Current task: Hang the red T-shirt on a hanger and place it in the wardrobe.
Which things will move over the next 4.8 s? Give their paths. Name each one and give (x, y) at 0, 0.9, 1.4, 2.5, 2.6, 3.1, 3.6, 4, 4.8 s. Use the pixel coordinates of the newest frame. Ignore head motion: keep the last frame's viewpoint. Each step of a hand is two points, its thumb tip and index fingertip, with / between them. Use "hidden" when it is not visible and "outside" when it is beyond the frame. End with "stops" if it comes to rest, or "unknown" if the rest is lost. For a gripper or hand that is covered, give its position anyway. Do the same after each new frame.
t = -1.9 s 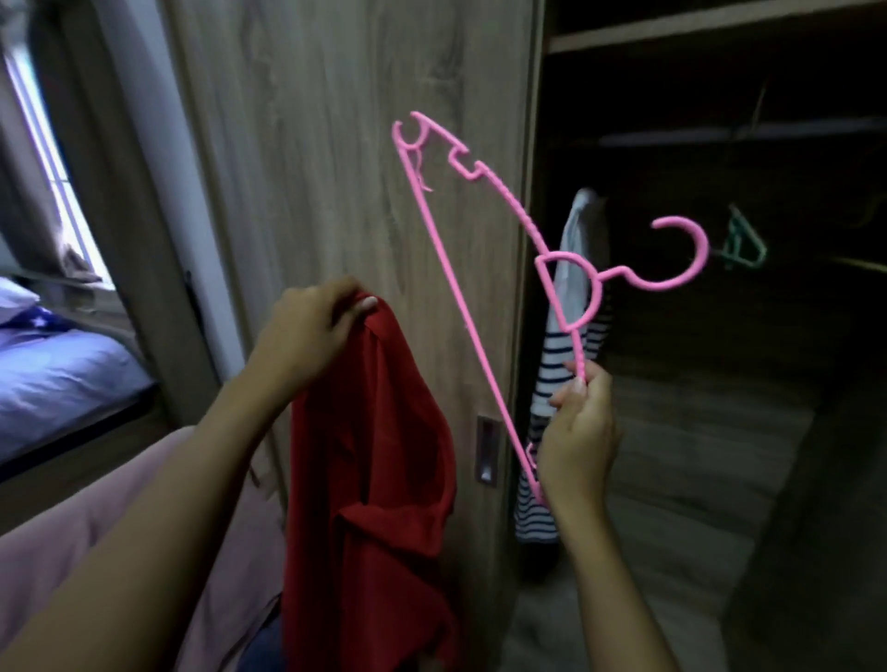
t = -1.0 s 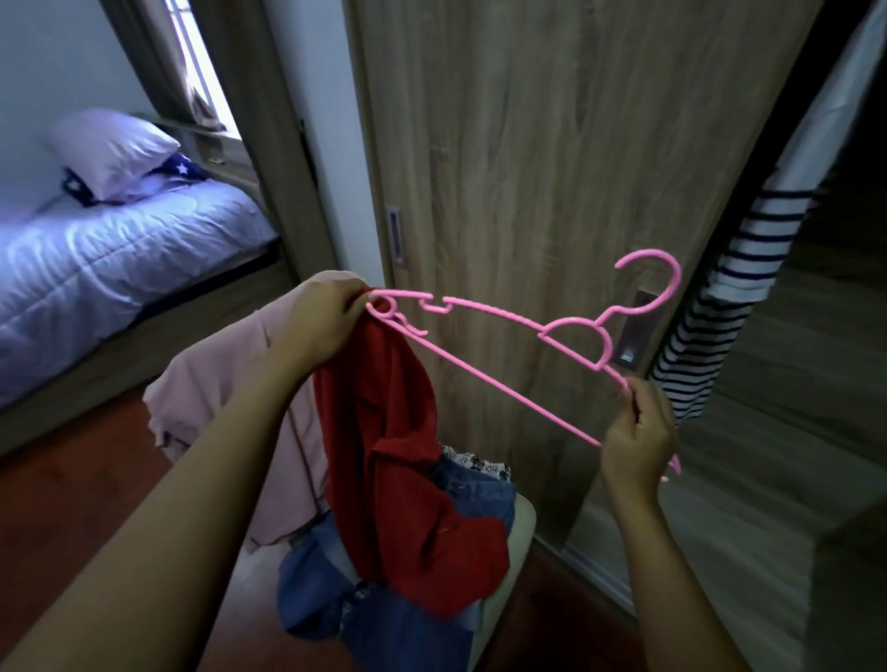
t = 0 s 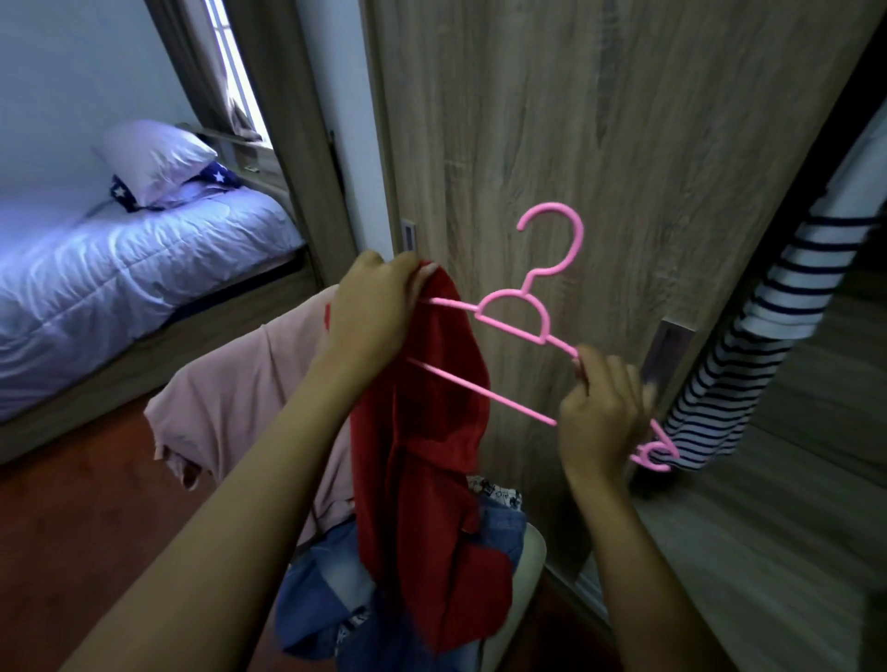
red polo T-shirt: (427, 464) (396, 434) (393, 432) (449, 424) (450, 425) (454, 445) (462, 443) (450, 417) (451, 410)
pink plastic hanger: (506, 333) (455, 255) (437, 249) (415, 263) (422, 265) (416, 284) (433, 282) (444, 239) (425, 215)
left hand: (431, 263)/(418, 266) (388, 243)/(369, 250) (354, 242)/(343, 249) (327, 281)/(333, 265) (335, 278)/(339, 265) (377, 299)/(374, 271) (349, 288)/(366, 281) (359, 252)/(348, 228) (334, 228)/(346, 223)
right hand: (592, 364)/(579, 357) (535, 345)/(525, 343) (481, 388)/(477, 387) (560, 266)/(557, 262) (530, 285)/(533, 272) (521, 289)/(531, 282) (529, 289)/(539, 281) (554, 258)/(554, 248) (510, 189)/(516, 227)

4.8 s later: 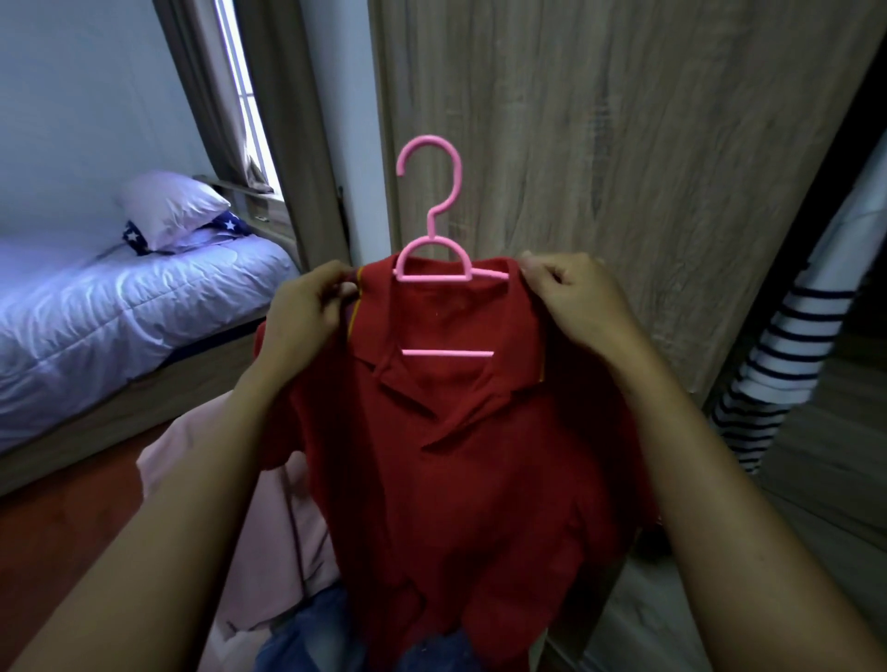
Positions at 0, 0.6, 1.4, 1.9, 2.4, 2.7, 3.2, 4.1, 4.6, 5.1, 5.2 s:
red polo T-shirt: (455, 471) (442, 453) (483, 461) outside outside outside outside outside outside stops
pink plastic hanger: (434, 278) (454, 244) (535, 264) outside outside outside outside outside outside hidden hidden
left hand: (346, 288)/(357, 283) (318, 263)/(326, 265) (388, 252)/(389, 263) (670, 417)/(667, 372) (782, 375)/(783, 341) (826, 245)/(828, 202) outside (883, 36)/outside (796, 115)/(811, 46) (400, 343)/(421, 337) (339, 368)/(360, 364)
right hand: (514, 259)/(520, 292) (543, 260)/(547, 270) (650, 357)/(683, 370) outside outside outside outside outside outside (562, 346)/(551, 337) (498, 366)/(486, 358)

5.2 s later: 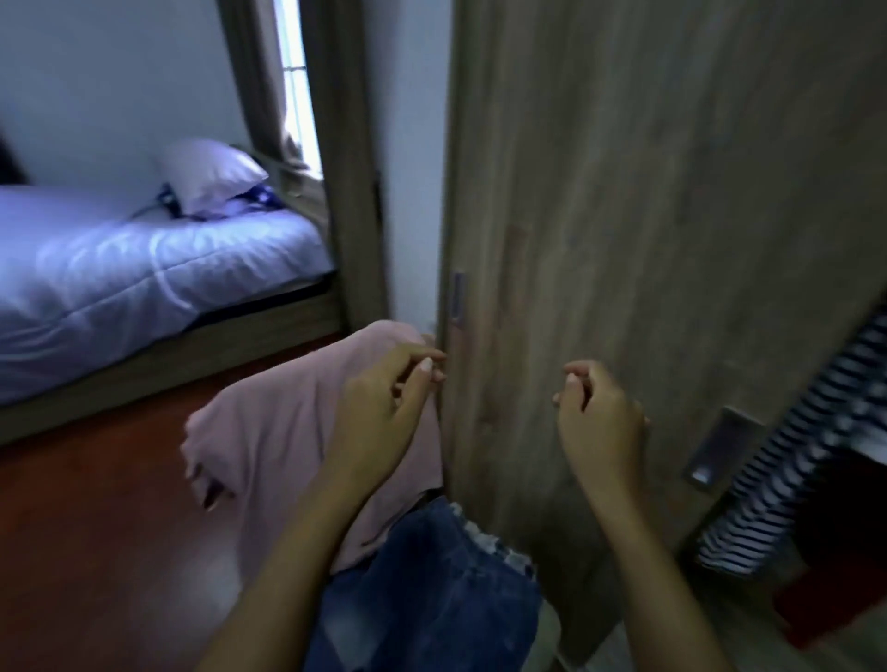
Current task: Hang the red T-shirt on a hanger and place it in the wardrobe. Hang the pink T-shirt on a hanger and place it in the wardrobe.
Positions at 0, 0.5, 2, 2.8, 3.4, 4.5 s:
pink polo T-shirt: (291, 443) (291, 443) (328, 415) (320, 428) (316, 447) (321, 434)
left hand: (424, 360)/(445, 358) (237, 397)/(231, 390) (244, 350)/(246, 368) (235, 347)/(237, 342) (251, 381)/(194, 365) (228, 376)/(215, 374)
right hand: (578, 376)/(563, 366) (386, 365)/(386, 378) (392, 411)/(393, 414) (333, 320)/(331, 325) (277, 347)/(286, 354) (343, 312)/(352, 309)

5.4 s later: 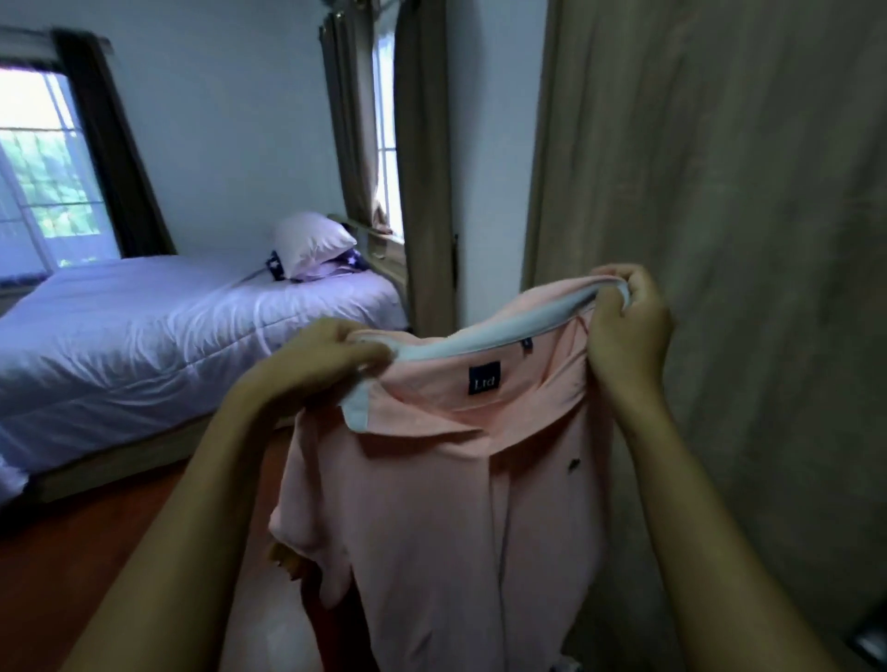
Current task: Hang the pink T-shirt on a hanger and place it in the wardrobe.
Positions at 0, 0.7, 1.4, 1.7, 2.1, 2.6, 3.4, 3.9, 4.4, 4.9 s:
pink polo T-shirt: (457, 506) outside outside outside outside outside outside outside outside outside
left hand: (391, 351)/(384, 371) outside unknown
right hand: (616, 294)/(598, 274) outside unknown

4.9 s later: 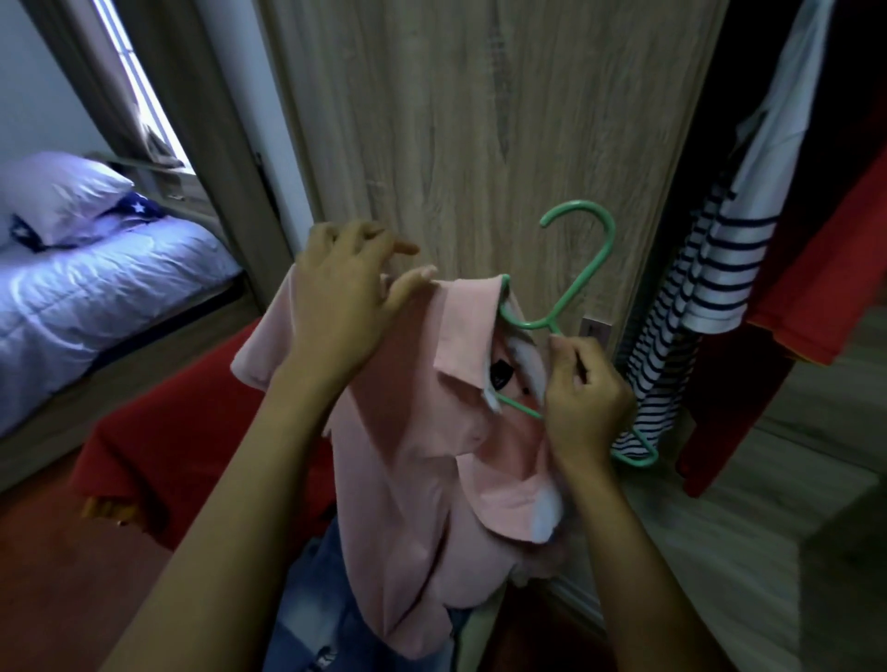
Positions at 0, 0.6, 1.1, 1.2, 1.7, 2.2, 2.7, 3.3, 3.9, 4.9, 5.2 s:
pink polo T-shirt: (416, 457) (398, 437) (392, 441) (390, 441) (404, 426) (431, 442) (457, 438) (459, 433) (447, 417) (582, 489) (670, 598)
green plastic hanger: (534, 339) (496, 287) (422, 284) (411, 289) (409, 252) (426, 276) (449, 277) (454, 252) (454, 227) (616, 298) (727, 406)
left hand: (437, 271)/(416, 259) (415, 267)/(391, 284) (335, 270)/(333, 268) (320, 280)/(323, 272) (302, 282)/(316, 254) (329, 286)/(344, 273) (341, 275)/(356, 268) (349, 281)/(341, 272) (321, 249)/(325, 251) (445, 318)/(486, 283) (616, 401)/(610, 387)
right hand: (564, 334)/(552, 351) (532, 400)/(532, 405) (528, 363)/(522, 362) (546, 346)/(541, 347) (559, 250)/(562, 276) (547, 298)/(545, 298) (530, 280)/(526, 286) (544, 255)/(539, 267) (569, 254)/(573, 255) (798, 366)/(802, 377) outside

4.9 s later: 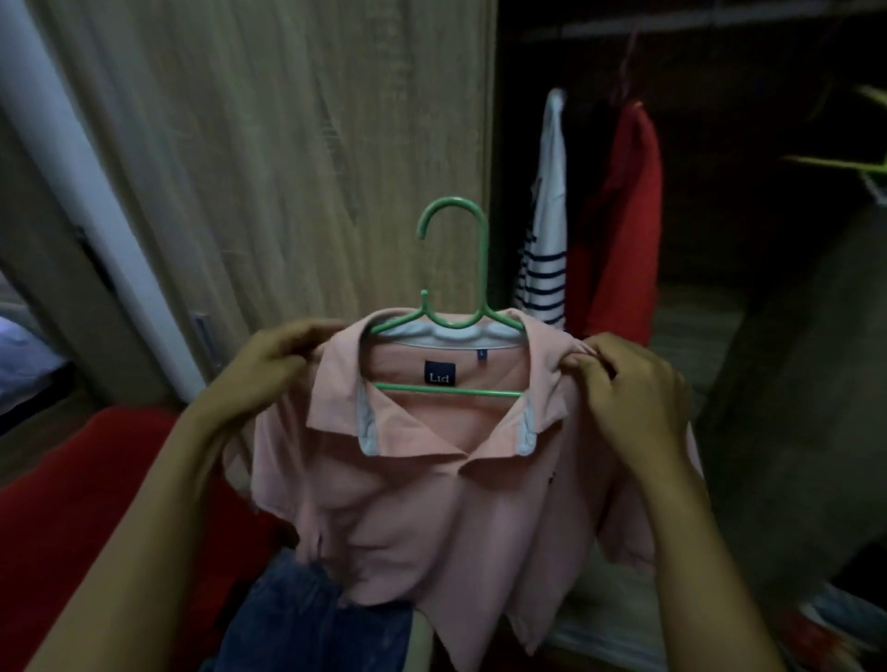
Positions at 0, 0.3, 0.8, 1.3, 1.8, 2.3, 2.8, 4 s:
pink polo T-shirt: (457, 492) (538, 559) outside (767, 579) (741, 321) (717, 236) (713, 252) hidden
green plastic hanger: (455, 327) (550, 396) (683, 487) (734, 373) (744, 111) (720, 40) (712, 66) hidden
left hand: (313, 370)/(347, 332) (471, 410)/(467, 400) (589, 457)/(589, 450) (598, 274)/(604, 255) (554, 73)/outside (494, 64)/outside (487, 80)/outside (1, 534)/(23, 516)
right hand: (577, 355)/(583, 362) (694, 452)/(699, 465) (828, 648)/(831, 643) (815, 423)/(811, 420) (799, 155)/(794, 158) (754, 74)/(747, 68) (738, 109)/(732, 107) (206, 466)/(185, 460)

